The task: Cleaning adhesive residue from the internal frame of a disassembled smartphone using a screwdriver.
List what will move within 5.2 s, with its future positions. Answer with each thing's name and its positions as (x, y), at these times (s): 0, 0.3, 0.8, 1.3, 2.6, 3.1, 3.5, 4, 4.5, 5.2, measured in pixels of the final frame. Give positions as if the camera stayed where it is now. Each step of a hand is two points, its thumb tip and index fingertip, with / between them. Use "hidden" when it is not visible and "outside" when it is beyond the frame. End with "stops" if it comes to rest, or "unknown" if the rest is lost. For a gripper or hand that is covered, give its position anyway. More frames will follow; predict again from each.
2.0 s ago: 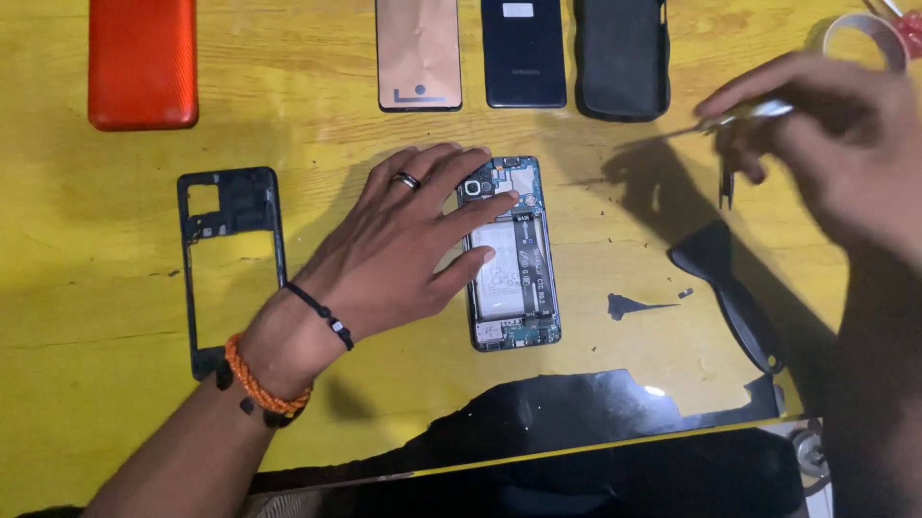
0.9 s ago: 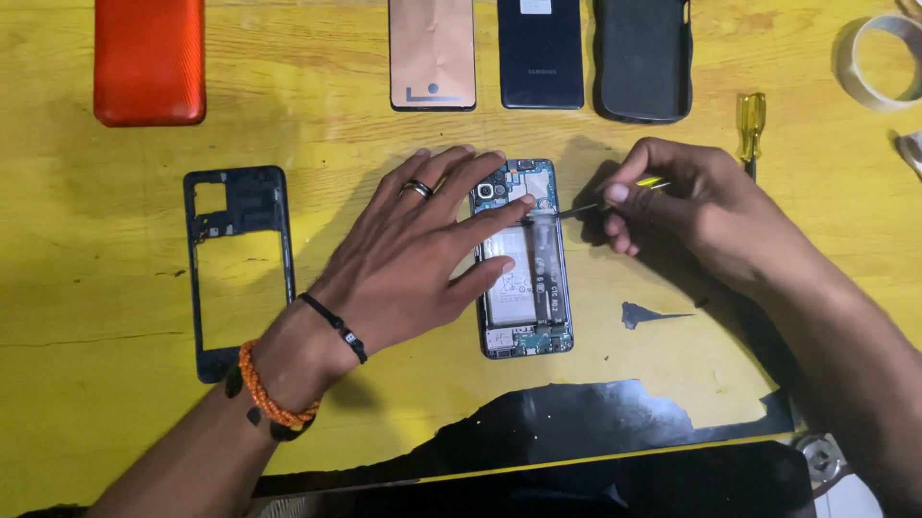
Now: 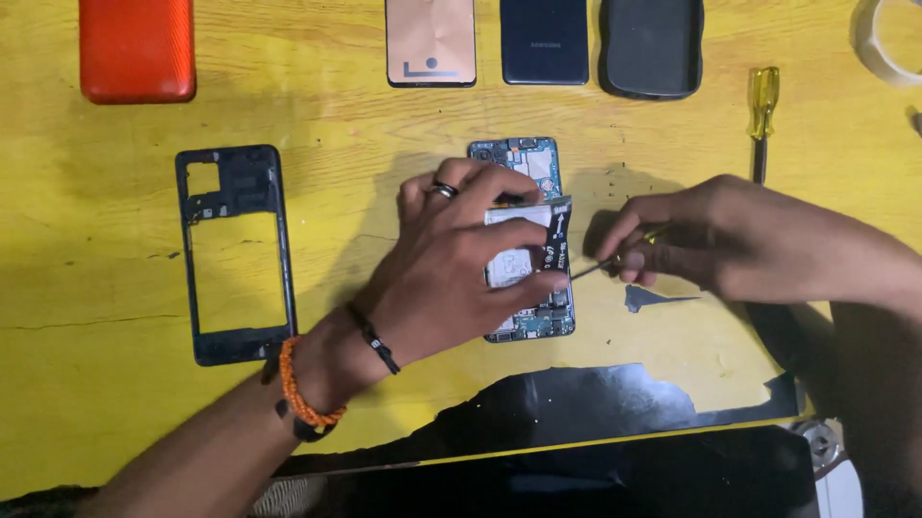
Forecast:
thin yellow-handled screwdriver: (619, 258) (624, 287) (626, 271) (610, 287) (672, 193) (738, 123) (671, 137) (603, 173) (593, 176) (582, 186)
black flex ribbon cable: (556, 248) (557, 262) (559, 259) (552, 259) hidden (337, 189) stops
left hand: (561, 288)/(541, 259) (547, 305)/(529, 282) (535, 303)/(533, 281) (531, 294)/(530, 283) (332, 158)/(338, 163) (509, 259)/(506, 156) (519, 313)/(507, 164) (515, 317)/(504, 185) stops
right hand: (633, 260)/(595, 261) (654, 284)/(601, 299) (652, 267)/(601, 291) (659, 274)/(591, 301) (691, 195)/(662, 199) (736, 118)/(717, 123) (663, 155)/(664, 128) (588, 182)/(570, 182) (593, 180)/(579, 172) (587, 183)/(570, 178)

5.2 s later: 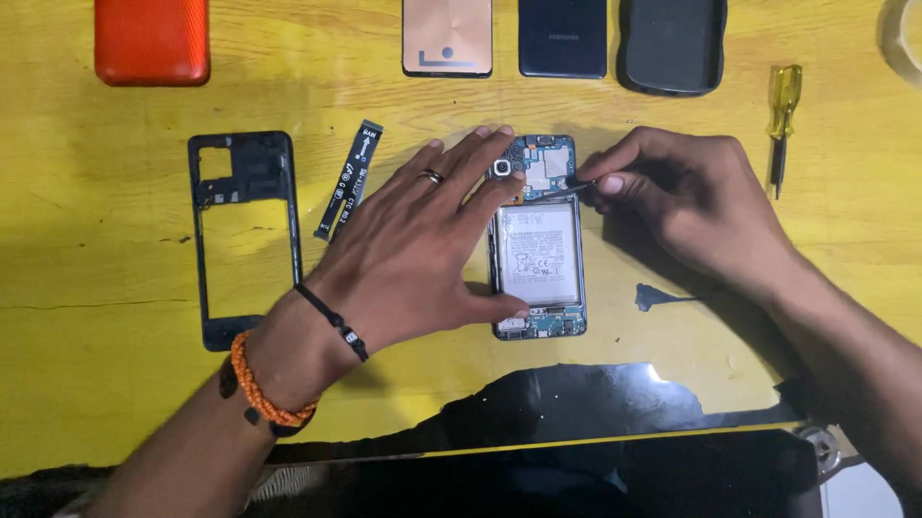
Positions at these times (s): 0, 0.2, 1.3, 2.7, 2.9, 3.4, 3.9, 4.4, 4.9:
thin yellow-handled screwdriver: (596, 184) (601, 175) (619, 182) (611, 155) (610, 153) (622, 156) (594, 191) (608, 174) (643, 130)
silver phone battery: (539, 255) (539, 255) (539, 255) (539, 255) (539, 255) (538, 261) (544, 289) (521, 211) (568, 191)
left hand: (523, 316)/(519, 180) (524, 314)/(517, 175) (526, 314)/(515, 169) (526, 327)/(516, 169) (526, 326)/(517, 166) (534, 327)/(513, 213) (539, 269)/(526, 267) (508, 197)/(493, 175) (504, 231)/(520, 225)
right hand: (601, 181)/(584, 176) (602, 178)/(589, 177) (650, 191)/(626, 178) (624, 138)/(601, 165) (621, 137)/(598, 165) (629, 142)/(610, 168) (616, 176)/(593, 184) (638, 166)/(604, 173) (666, 128)/(614, 136)

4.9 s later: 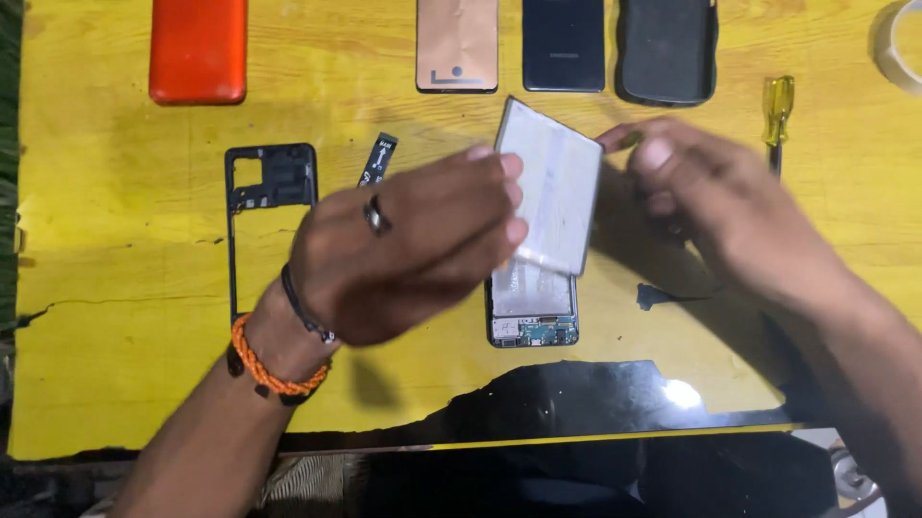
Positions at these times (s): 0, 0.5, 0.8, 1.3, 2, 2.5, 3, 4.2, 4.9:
thin yellow-handled screwdriver: (634, 141) (662, 174) (635, 207) (690, 112) (679, 109) (675, 108) (710, 80) (612, 144) (619, 156)
silver phone battery: (547, 187) (560, 218) (537, 246) (350, 100) (344, 86) stops
left hand: (502, 229)/(513, 221) (564, 321)/(575, 178) (539, 315)/(567, 170) (378, 177)/(353, 29) (352, 134)/(342, 24) (414, 138)/(425, 70) (506, 243)/(526, 230) (530, 213)/(556, 144) (534, 159)/(556, 135)
right hand: (652, 138)/(609, 147) (616, 201)/(622, 215) (587, 234)/(585, 234) (670, 126)/(647, 140) (705, 105)/(651, 127) (696, 104)/(657, 121) (730, 81)/(710, 91) (601, 164)/(592, 156) (579, 180)/(581, 173)

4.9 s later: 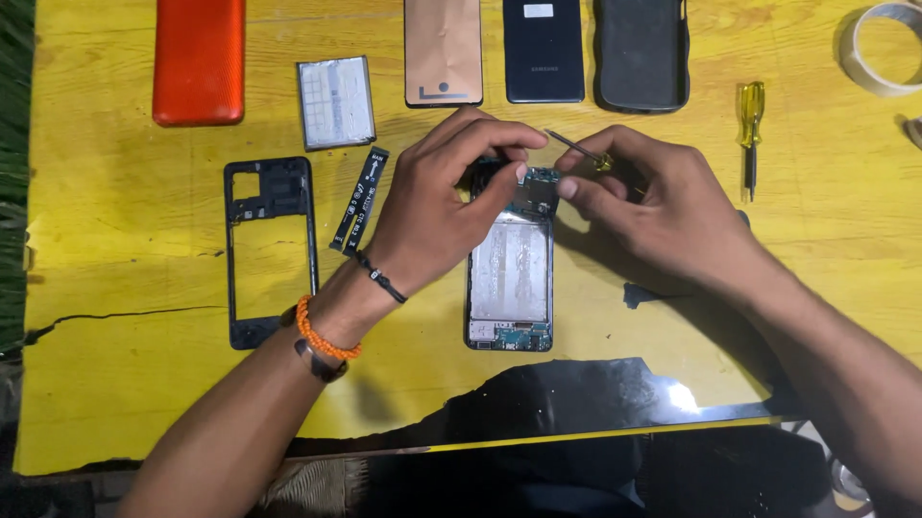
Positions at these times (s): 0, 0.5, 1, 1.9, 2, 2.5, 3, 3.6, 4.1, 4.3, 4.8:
thin yellow-handled screwdriver: (599, 161) (606, 176) (596, 212) (602, 205) (601, 203) (611, 221) (649, 222) (637, 192) (782, 65) (782, 68) (775, 78)
blue motherboard with camera: (519, 191) (528, 191) (508, 188) (432, 160) stops
thin antenna wire: hidden (554, 267) (554, 267) (554, 267) (554, 267) (554, 288) (574, 293) (555, 248) (437, 199) (398, 183) (318, 150)
left hand: (518, 166)/(537, 143) (538, 203)/(547, 159) (517, 198)/(524, 165) (430, 164)/(443, 130) (432, 162)/(443, 125) (526, 295)/(541, 251) (532, 336)/(546, 306) (536, 252)/(547, 243) (332, 89)/(317, 106) (301, 85)/(278, 121) (313, 103)/(307, 130)
right hand: (562, 185)/(564, 178) (569, 195)/(569, 201) (557, 243)/(559, 250) (567, 237)/(562, 240) (567, 238)/(562, 241) (577, 263)/(572, 262) (597, 270)/(599, 262) (588, 225)/(579, 206) (727, 80)/(712, 93) (729, 76)/(716, 92) (720, 83)/(710, 95)

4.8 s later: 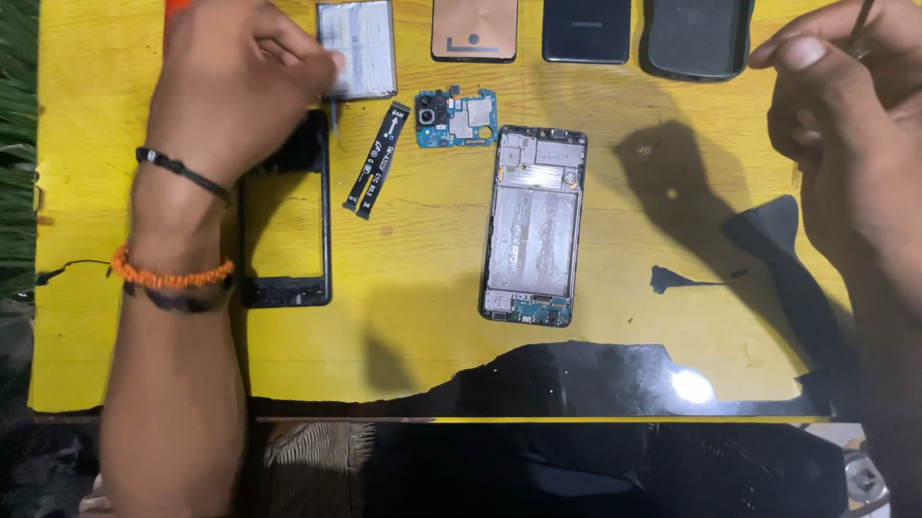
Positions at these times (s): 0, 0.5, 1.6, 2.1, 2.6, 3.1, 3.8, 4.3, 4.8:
thin yellow-handled screwdriver: (856, 43) (824, 60) hidden hidden (835, 36) (818, 71) (749, 83) stops
yellow screwdriver with black shaft: (807, 116) (807, 116) (807, 116) (807, 116) (807, 116) (807, 116) (826, 70) (842, 66) (623, 213)
black flex ribbon cable: (376, 160) (376, 160) (376, 195) (368, 161) stops
thin antenna wire: (334, 104) (393, 171) (406, 138) (404, 123) stops
left hand: (332, 51)/(324, 80) (386, 137)/(398, 124) (394, 122)/(378, 113) (508, 317)/(556, 142) (507, 325)/(554, 149) (508, 330)/(562, 157) (507, 332)/(563, 156) (516, 330)/(561, 154) (513, 337)/(558, 166)
right hand: (792, 45)/(776, 60) (766, 62)/(750, 74) outside/(869, 33) unknown

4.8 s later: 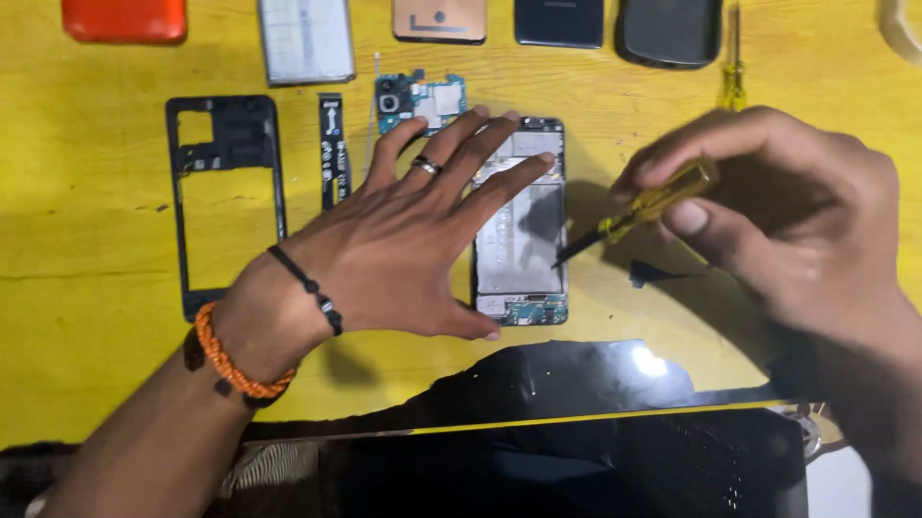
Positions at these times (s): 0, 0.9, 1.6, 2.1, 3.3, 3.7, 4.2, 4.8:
yellow screwdriver with black shaft: (634, 216) (555, 284) (545, 308) (550, 303) (548, 289) (544, 287) (517, 304) (508, 308)
left hand: (498, 339)/(545, 157) (501, 341)/(543, 161) (504, 343)/(539, 162) (541, 355)/(552, 252) (548, 323)/(540, 288) (547, 319)/(537, 287) (531, 318)/(531, 292) (493, 345)/(508, 299)
right hand: (664, 197)/(652, 174) (587, 292)/(583, 255) (567, 329)/(567, 292) (566, 331)/(560, 288) (658, 158)/(664, 135) (662, 172)/(666, 165) (547, 362)/(552, 307) (585, 295)/(544, 304)

